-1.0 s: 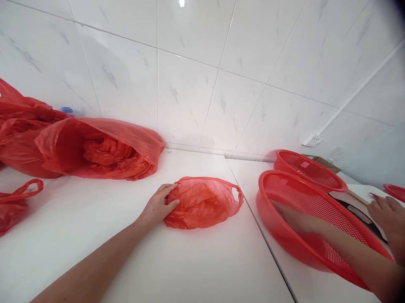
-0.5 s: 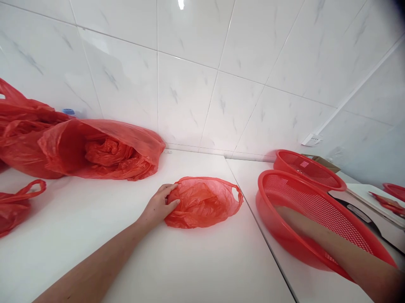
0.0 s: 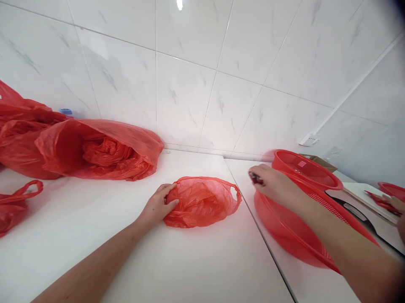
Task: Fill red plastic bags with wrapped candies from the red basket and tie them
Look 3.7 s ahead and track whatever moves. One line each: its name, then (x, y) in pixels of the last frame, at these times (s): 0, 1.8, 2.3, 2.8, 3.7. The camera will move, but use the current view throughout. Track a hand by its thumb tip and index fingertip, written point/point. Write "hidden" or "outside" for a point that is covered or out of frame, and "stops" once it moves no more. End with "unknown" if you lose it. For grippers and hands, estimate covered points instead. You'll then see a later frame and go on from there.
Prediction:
handful of wrapped candies: (256, 178) (198, 207) stops
handful of wrapped candies: hidden hidden hidden (281, 194) (201, 199)

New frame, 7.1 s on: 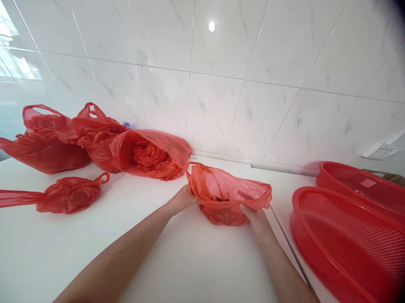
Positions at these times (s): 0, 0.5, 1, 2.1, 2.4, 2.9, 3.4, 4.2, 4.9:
red plastic bag: (227, 197) (230, 196) (230, 214) (222, 215) (222, 215) (223, 224) (215, 226) (215, 217) (211, 220)
left hand: (208, 202)/(210, 188) (202, 190)/(206, 183) (208, 196)/(207, 196) (203, 193)/(204, 194) (201, 193)/(203, 193) (213, 203)/(213, 202) (211, 200)/(205, 207) (217, 208)/(213, 185) (207, 200)/(210, 188)
right hand: (241, 204)/(241, 191) (264, 198)/(255, 187) (261, 204)/(257, 197) (254, 203)/(253, 204) (249, 205)/(248, 202) (256, 204)/(248, 206) (224, 211)/(220, 198) (220, 193)/(222, 204) (214, 204)/(211, 196)

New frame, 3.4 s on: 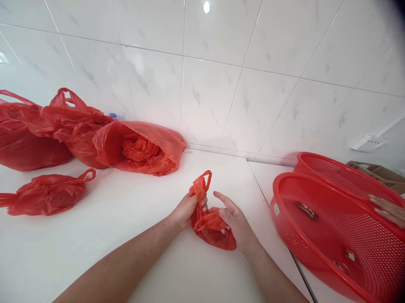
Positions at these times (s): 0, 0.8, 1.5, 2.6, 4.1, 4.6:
red plastic bag: (211, 222) (211, 213) (207, 216) (212, 205) (201, 203) (129, 186)
left hand: (207, 196)/(201, 203) (214, 205)/(208, 180) (202, 196)/(206, 184) (200, 192)/(200, 196) (195, 201)/(204, 196) (124, 187)/(122, 185)
right hand: (220, 207)/(216, 193) (216, 188)/(219, 200) (210, 200)/(206, 191) (231, 187)/(227, 186) (216, 197)/(208, 199) (216, 195)/(211, 200)

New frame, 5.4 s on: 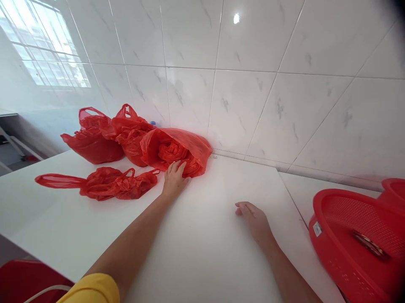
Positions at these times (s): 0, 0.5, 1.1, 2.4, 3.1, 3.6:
red plastic bag: hidden (198, 172) (217, 193) (247, 215) (238, 204) (257, 197)
left hand: (187, 177)/(186, 164) (206, 188)/(204, 190) (209, 187)/(211, 180) (238, 230)/(243, 202) (218, 189)/(219, 189) (213, 186)/(212, 183)
right hand: (242, 204)/(237, 208) (234, 204)/(232, 201) (231, 199)/(225, 195) (250, 202)/(254, 214) (251, 210)/(248, 203) (284, 202)/(281, 200)

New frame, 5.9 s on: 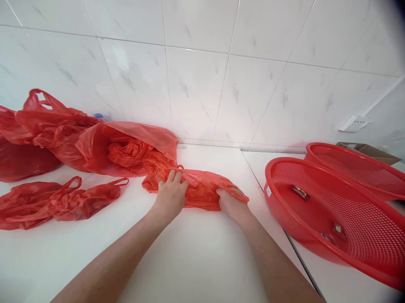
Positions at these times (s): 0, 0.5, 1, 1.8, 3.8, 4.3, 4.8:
red plastic bag: (206, 190) (215, 201) (215, 202) (212, 199) (216, 195) (216, 196) (226, 199)
left hand: (182, 194)/(185, 188) (196, 191)/(204, 190) (192, 200)/(201, 194) (190, 187)/(190, 177) (186, 184)/(185, 176) (184, 184)/(185, 174) (198, 201)/(203, 188)
right hand: (221, 194)/(216, 195) (216, 189)/(218, 183) (232, 197)/(224, 195) (246, 177)/(241, 173) unknown

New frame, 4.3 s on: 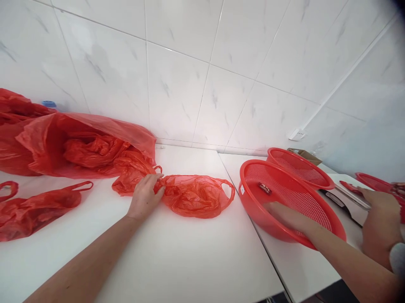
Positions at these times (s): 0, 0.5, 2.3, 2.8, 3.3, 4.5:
red plastic bag: (195, 196) (204, 198) (204, 198) (204, 198) (203, 198) (201, 192)
handful of wrapped candies: hidden (270, 193) (199, 195) stops
handful of wrapped candies: hidden hidden hidden hidden (264, 180) (192, 198)
left hand: (163, 186)/(163, 176) (178, 202)/(182, 189) (167, 195)/(172, 196) (166, 195)/(172, 195) (165, 194)/(171, 194) (169, 193)/(172, 192)

